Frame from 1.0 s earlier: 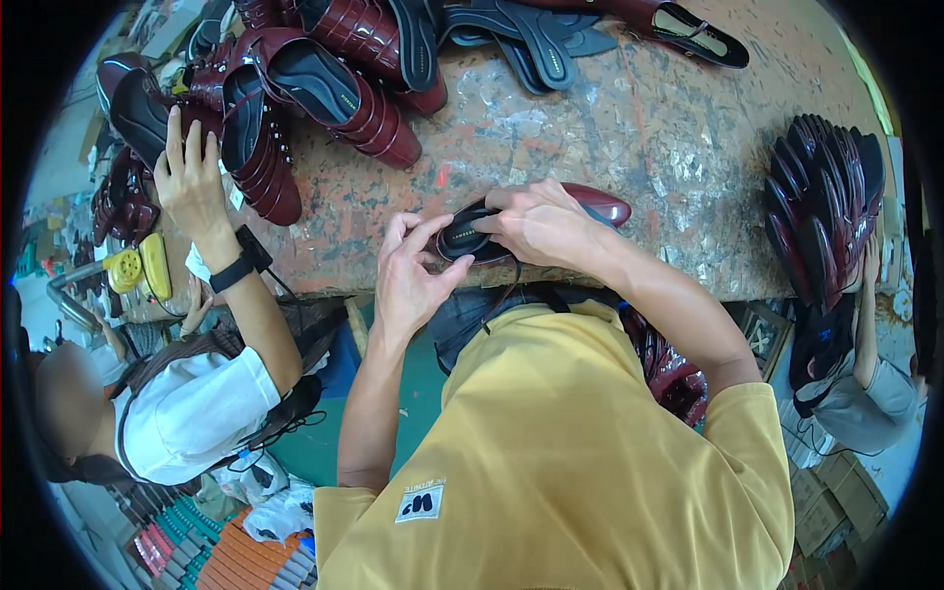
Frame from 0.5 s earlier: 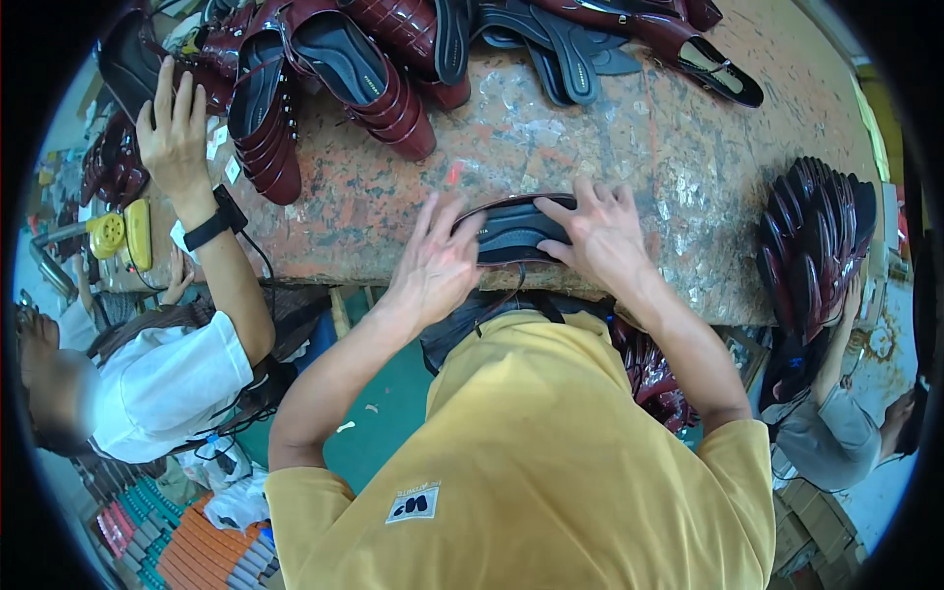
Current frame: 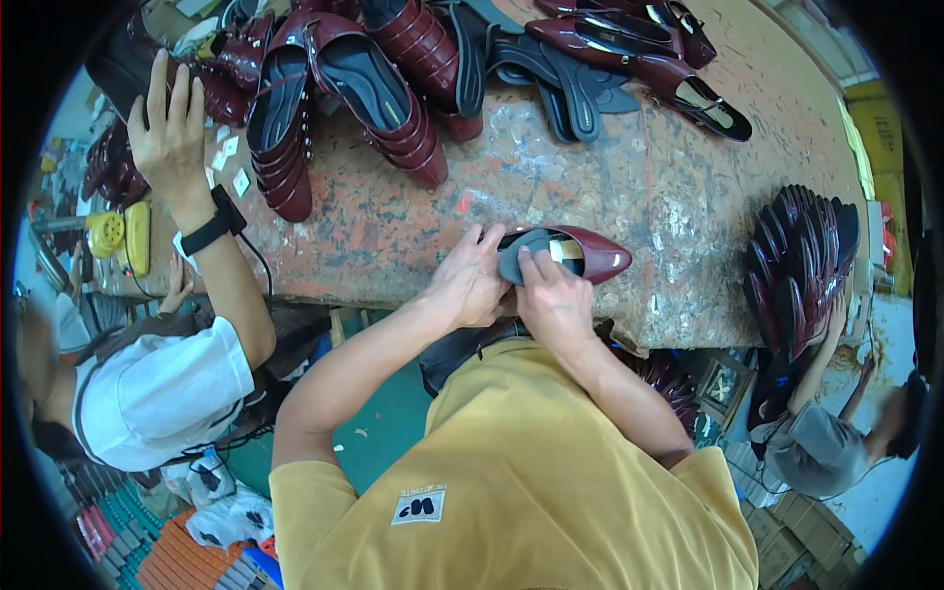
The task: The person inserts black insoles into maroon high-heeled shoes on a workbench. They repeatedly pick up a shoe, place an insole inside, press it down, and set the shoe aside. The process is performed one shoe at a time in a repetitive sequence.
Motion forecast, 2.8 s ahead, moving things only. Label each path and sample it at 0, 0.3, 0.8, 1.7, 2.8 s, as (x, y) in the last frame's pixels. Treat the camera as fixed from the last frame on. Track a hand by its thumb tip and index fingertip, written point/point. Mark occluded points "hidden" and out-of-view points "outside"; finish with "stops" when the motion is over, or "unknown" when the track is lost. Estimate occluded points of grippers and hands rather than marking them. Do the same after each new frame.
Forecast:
maroon pointed-toe shoe: (555, 255) (539, 256) (529, 261) (539, 239) (364, 249)
black insole: (528, 254) (545, 259) (563, 249) (533, 239) (351, 270)
black insole: hidden outside outside outside (480, 44)
left hand: (482, 309)/(503, 278) (492, 296)/(528, 264) (523, 305)/(569, 277) (493, 259)/(494, 190) (352, 312)/(337, 324)
right hand: (532, 287)/(533, 261) (560, 285)/(563, 243) (573, 295)/(584, 220) (604, 303)/(581, 262) (503, 75)/(499, 71)

